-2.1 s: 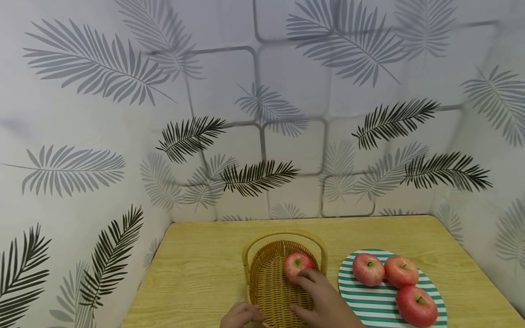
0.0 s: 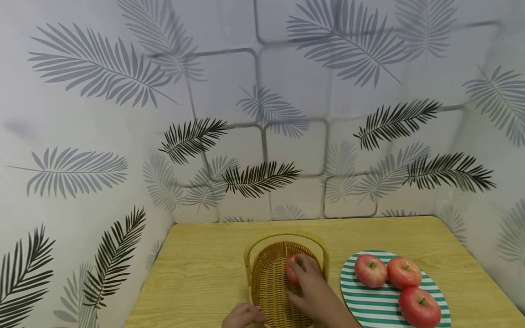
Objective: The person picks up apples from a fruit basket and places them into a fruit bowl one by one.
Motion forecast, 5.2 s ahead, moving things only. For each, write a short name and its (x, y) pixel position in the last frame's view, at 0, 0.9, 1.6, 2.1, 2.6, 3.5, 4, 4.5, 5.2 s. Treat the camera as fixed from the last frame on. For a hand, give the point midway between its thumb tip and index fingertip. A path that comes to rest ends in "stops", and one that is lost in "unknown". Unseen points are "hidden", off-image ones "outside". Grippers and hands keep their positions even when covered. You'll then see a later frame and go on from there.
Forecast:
red apple: (299, 269) (299, 268) (295, 269) (294, 269) (292, 273) (292, 279) (295, 284) (300, 288) (308, 291)
right hand: (284, 267) (288, 261) (287, 262) (286, 263) (284, 267) (285, 271) (287, 277) (292, 279) (299, 282)

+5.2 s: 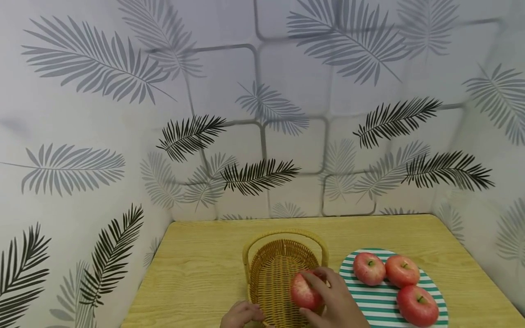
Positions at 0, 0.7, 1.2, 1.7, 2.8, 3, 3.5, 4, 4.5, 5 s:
red apple: (307, 290) (319, 291) (326, 292) (338, 293) (370, 291) (373, 291) (377, 294) (377, 297) stops
right hand: (298, 280) (310, 280) (316, 281) (327, 281) (354, 279) (357, 279) (361, 281) (360, 289) stops

